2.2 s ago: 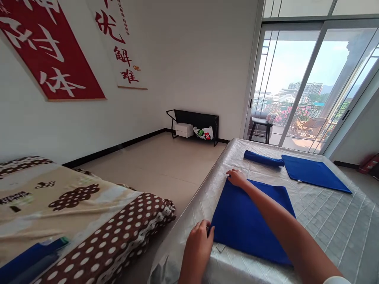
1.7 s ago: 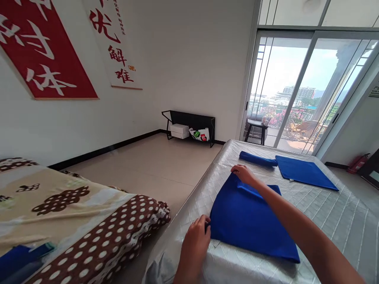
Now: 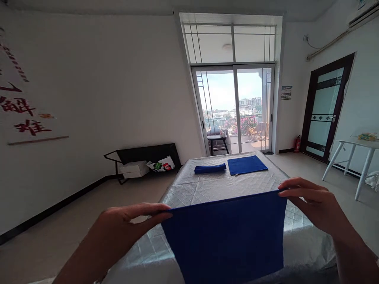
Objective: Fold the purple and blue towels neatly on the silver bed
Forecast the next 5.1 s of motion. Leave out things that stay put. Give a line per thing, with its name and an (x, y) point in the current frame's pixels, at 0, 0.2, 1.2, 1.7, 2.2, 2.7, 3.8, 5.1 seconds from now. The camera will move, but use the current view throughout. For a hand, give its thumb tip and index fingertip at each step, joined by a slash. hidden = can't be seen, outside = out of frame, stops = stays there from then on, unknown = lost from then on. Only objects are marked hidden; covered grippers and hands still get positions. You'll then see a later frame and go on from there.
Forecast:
blue towel: (228, 237) (228, 242) (277, 215) (239, 204) (223, 205) stops
right hand: (287, 195)/(277, 195) (288, 194)/(278, 196) (282, 163)/(277, 154) (225, 184)/(221, 182) (201, 197)/(195, 195) (247, 212)/(249, 202) (237, 188)/(240, 183) (238, 189)/(241, 183)

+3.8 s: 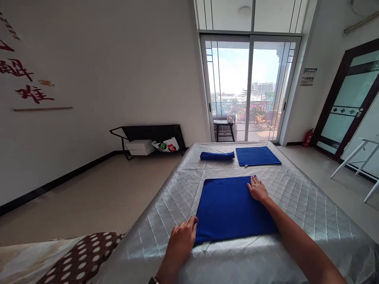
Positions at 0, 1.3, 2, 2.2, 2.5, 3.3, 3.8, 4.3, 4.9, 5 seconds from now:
left hand: (195, 222)/(198, 222) (213, 183)/(209, 178) (212, 184)/(206, 178) (212, 183)/(205, 178) (244, 182)/(241, 177) (224, 184)/(219, 178) (223, 184)/(221, 178) (213, 182)/(208, 177) (253, 193)/(248, 183) (250, 192)/(244, 183)

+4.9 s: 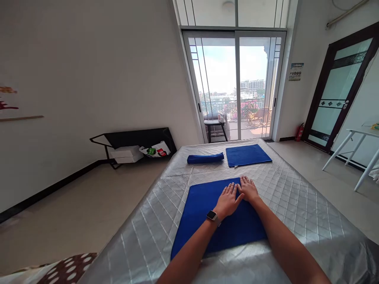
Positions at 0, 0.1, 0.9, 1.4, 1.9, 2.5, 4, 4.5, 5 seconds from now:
left hand: (243, 196)/(238, 185) (240, 196)/(234, 186) (202, 196)/(194, 190) (202, 196)/(195, 190) (233, 199)/(228, 189) (208, 212)/(202, 201) (250, 211)/(245, 198) (197, 223)/(191, 210) (195, 227)/(186, 214)
right hand: (237, 184)/(240, 176) (237, 184)/(240, 176) (239, 186)/(241, 178) (240, 200)/(243, 189) (241, 200)/(243, 189) (240, 199)/(243, 189) (246, 221)/(246, 205) (243, 219)/(247, 204) (245, 219)/(249, 204)

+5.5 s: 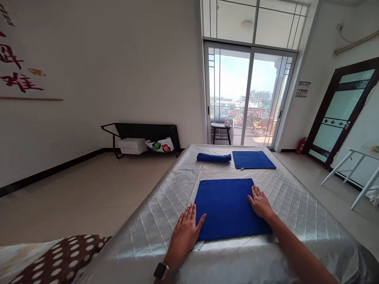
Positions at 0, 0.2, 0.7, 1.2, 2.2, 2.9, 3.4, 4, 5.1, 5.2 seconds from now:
left hand: (204, 216)/(196, 204) (201, 217)/(194, 205) (238, 199)/(233, 190) (225, 193)/(221, 186) (207, 190)/(201, 184) (241, 187)/(239, 180) (212, 184)/(206, 181) (214, 184)/(206, 179) (227, 196)/(223, 188) (215, 196)/(210, 189)
right hand: (248, 194)/(251, 185) (247, 196)/(250, 187) (246, 197)/(249, 189) (246, 198)/(249, 189) (241, 183)/(245, 177) (240, 187)/(243, 177) (244, 185)/(246, 178) (243, 189)/(247, 182) stops

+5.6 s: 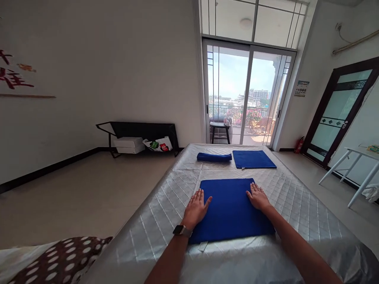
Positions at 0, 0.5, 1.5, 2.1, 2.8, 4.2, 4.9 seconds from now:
left hand: (211, 198)/(202, 191) (210, 196)/(201, 189) (215, 208)/(206, 198) (208, 206)/(200, 198) (236, 220)/(233, 206) (207, 221)/(198, 208) (226, 199)/(219, 190)
right hand: (247, 191)/(250, 184) (248, 200)/(252, 191) (248, 200)/(251, 190) (252, 213)/(255, 201) (252, 213)/(254, 201) unknown

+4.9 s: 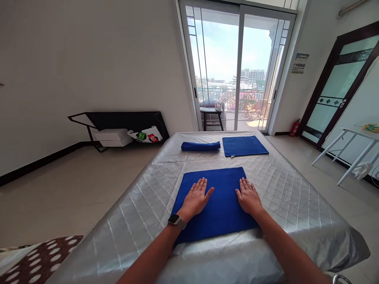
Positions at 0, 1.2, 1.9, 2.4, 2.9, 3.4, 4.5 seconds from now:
left hand: (212, 190)/(206, 181) (219, 186)/(214, 175) (193, 181)/(187, 174) (196, 179)/(189, 173) (189, 189)/(187, 193) (172, 245)/(176, 241) (162, 232)/(169, 228)
right hand: (236, 189)/(240, 179) (233, 174)/(236, 167) (233, 174)/(237, 167) (240, 179)/(237, 174) (261, 226)/(255, 225) (262, 222)/(258, 228) (264, 206)/(256, 202)

